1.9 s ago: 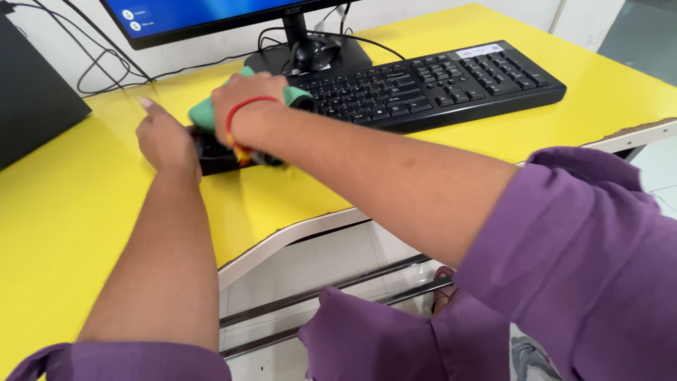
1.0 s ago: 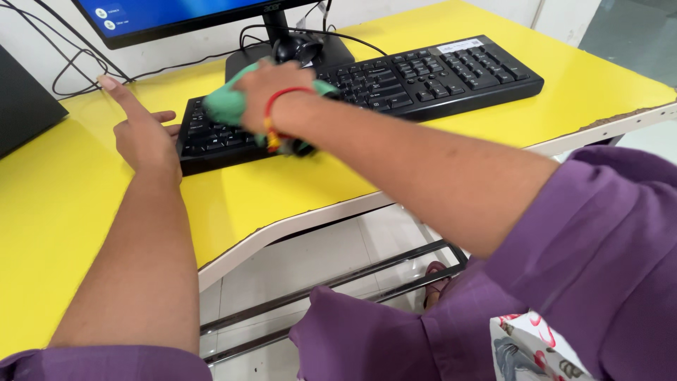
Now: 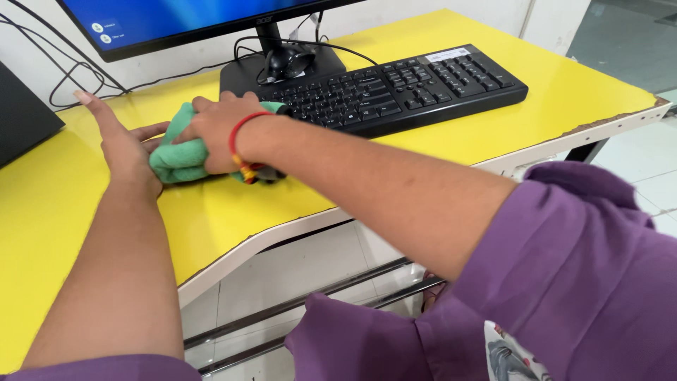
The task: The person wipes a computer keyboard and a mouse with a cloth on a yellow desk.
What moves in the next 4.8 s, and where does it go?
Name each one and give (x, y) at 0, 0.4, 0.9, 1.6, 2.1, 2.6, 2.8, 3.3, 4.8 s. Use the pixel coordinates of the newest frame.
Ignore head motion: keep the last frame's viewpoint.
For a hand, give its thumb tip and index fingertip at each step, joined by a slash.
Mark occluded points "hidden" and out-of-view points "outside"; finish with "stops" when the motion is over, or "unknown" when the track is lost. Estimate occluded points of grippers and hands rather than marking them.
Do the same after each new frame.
green cloth: (193, 146) (187, 156) (237, 146) (238, 145) (242, 101) (202, 103) (202, 104) (186, 112) (277, 82)
left hand: (78, 96)/(164, 125) (74, 89)/(155, 125) (173, 121)/(168, 131) (174, 127)/(173, 124) (169, 131)/(164, 124) (167, 131)/(163, 125) (168, 132)/(163, 126) stops
right hand: (212, 168)/(174, 148) (219, 178)/(165, 162) (273, 157)/(224, 152) (275, 157)/(228, 152) (241, 116)/(233, 83) (211, 120)/(220, 89) (215, 123)/(221, 93) (195, 121)/(198, 97) (283, 86)/(293, 60)

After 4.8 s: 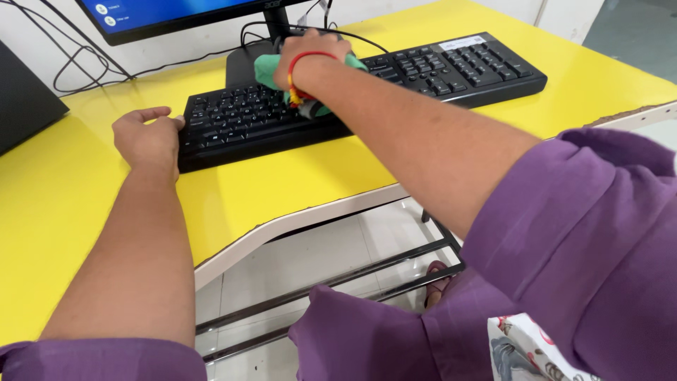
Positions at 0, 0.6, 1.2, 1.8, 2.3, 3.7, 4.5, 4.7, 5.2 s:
green cloth: (284, 74) (310, 65) (361, 59) (384, 49) (385, 48) (341, 60) (308, 66) (358, 53) (307, 69)
black keyboard: (366, 93) (363, 93) (357, 98) (348, 98) (351, 96) (314, 108) (303, 110) stops
left hand: (179, 125)/(168, 116) (178, 125)/(168, 116) (175, 125)/(165, 116) (163, 124)/(157, 116) (165, 123)/(159, 115) (121, 145)/(113, 142) (265, 101)/(250, 91) (260, 104)/(248, 93) (252, 108)/(250, 92)
right hand: (289, 78)/(299, 52) (319, 70)/(331, 49) (365, 64)/(376, 41) (386, 62)/(398, 34) (388, 55)/(405, 30) (351, 63)/(360, 46) (321, 72)/(327, 50) (353, 63)/(365, 41) (316, 77)/(327, 56)

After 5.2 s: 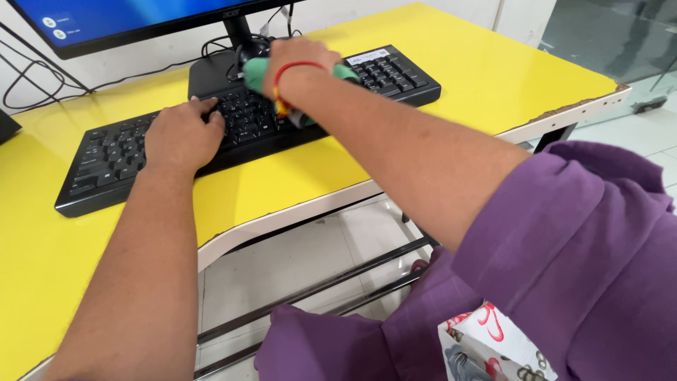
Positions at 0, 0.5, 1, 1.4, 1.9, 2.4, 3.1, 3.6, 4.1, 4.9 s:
green cloth: (270, 76) (340, 60) (368, 58) (387, 60) (392, 58) (390, 62) (392, 85) (386, 74) (336, 91) (242, 107)
left hand: (217, 116)/(214, 101) (215, 117)/(212, 101) (216, 117)/(213, 101) (215, 117)/(212, 102) (211, 116)/(209, 100) (211, 115)/(208, 99) (208, 114)/(205, 98) (209, 113)/(205, 99) (205, 113)/(202, 97) (179, 102)/(183, 79)
right hand: (278, 84)/(288, 63) (326, 70)/(336, 47) (351, 67)/(364, 47) (362, 71)/(376, 55) (359, 71)/(376, 54) (361, 79)/(376, 60) (366, 95)/(385, 74) (367, 79)/(392, 47) (317, 110)/(333, 56) (258, 146)/(227, 94)

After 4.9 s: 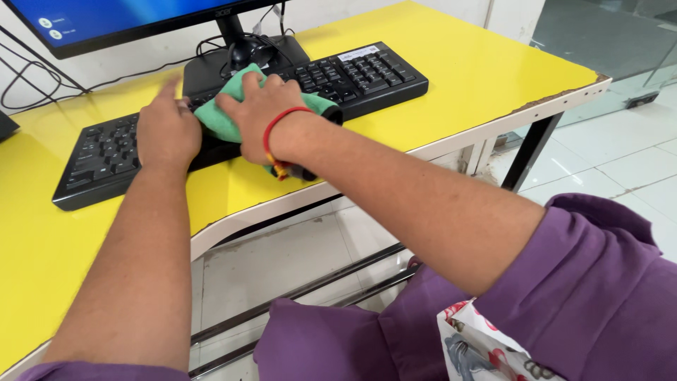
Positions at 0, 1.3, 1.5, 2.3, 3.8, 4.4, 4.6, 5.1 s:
green cloth: (241, 108) (128, 176) (126, 175) (119, 145) (238, 92) (263, 84) (256, 85) (261, 111)
black keyboard: (259, 112) (271, 120) (272, 115) (276, 122) (274, 122) (273, 121) (273, 122) (314, 135)
left hand: (180, 104)/(184, 83) outside/(53, 140) outside/(56, 139) outside/(76, 156) (174, 129)/(108, 141) (223, 133)/(179, 120) (229, 133)/(183, 121) (339, 171)/(265, 128)
right hand: (257, 146)/(226, 95) (172, 191)/(98, 194) (163, 188)/(101, 181) (118, 164)/(107, 139) (236, 101)/(248, 77) (263, 94)/(273, 70) (258, 94)/(265, 74) (258, 112)/(260, 93)

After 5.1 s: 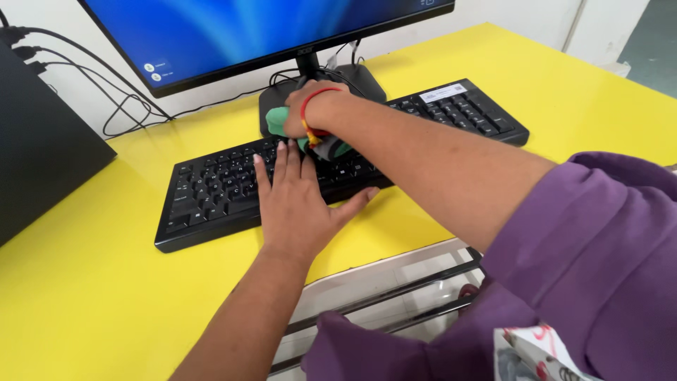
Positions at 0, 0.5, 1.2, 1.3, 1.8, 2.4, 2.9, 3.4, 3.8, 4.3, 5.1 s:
green cloth: (294, 125) (264, 94) (250, 108) (252, 107) (270, 99) (289, 96) (271, 95) (244, 78) (260, 91) (286, 90) (259, 99)
black keyboard: (347, 155) (309, 122) (319, 148) (326, 145) (304, 154) (306, 155) (301, 157) (309, 156) (311, 155) (306, 157) (306, 159)
black computer mouse: (304, 74) (304, 74) (304, 74) (306, 68) (315, 33) (327, 12) outside stops
left hand: (371, 192)/(299, 145) (331, 153)/(267, 113) (323, 191)/(276, 129) (324, 183)/(277, 123) (263, 83)/(242, 99) (273, 88)/(250, 123) (266, 87)/(244, 122) (263, 84)/(243, 118) (267, 88)/(244, 126) stops
right hand: (292, 127)/(294, 106) (270, 110)/(262, 78) (255, 115)/(243, 95) (256, 115)/(247, 94) (276, 107)/(266, 85) (299, 104)/(284, 89) (284, 105)/(278, 93) (259, 91)/(242, 66) (266, 100)/(260, 82) (284, 94)/(296, 86) (270, 103)/(260, 89)

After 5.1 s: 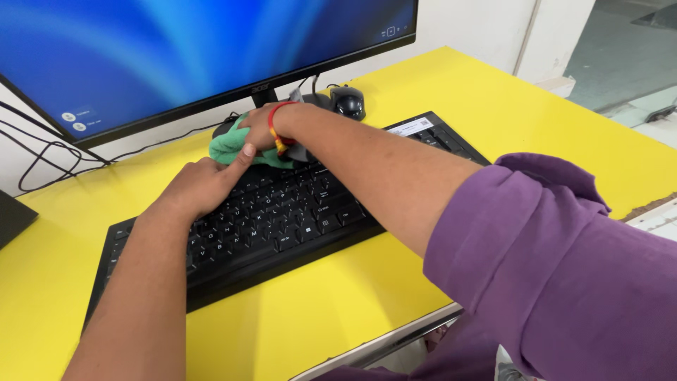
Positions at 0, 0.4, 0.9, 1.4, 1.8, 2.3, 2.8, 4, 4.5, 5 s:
green cloth: (241, 146) (244, 143) (254, 142) (271, 137) (268, 139) (263, 149) (237, 129) (219, 142) (222, 130) (274, 137)
black keyboard: (300, 212) (303, 206) (301, 203) (299, 205) (299, 205) (303, 206) (308, 203) (307, 205) (317, 207) (302, 205)
left hand: (253, 149)/(226, 180) (252, 145)/(221, 180) (251, 143)/(221, 176) (252, 145)/(224, 175) (252, 145)/(223, 176) (252, 144)/(221, 179) (257, 149)/(224, 177) (255, 149)/(227, 172) (251, 144)/(223, 171) (240, 141)/(215, 173)
right hand: (255, 152)/(241, 132) (260, 151)/(255, 135) (273, 150)/(259, 138) (284, 150)/(288, 135) (282, 147)/(287, 135) (273, 149)/(267, 140) (248, 137)/(241, 121) (241, 143)/(226, 130) (233, 144)/(226, 122) (283, 145)/(277, 128)

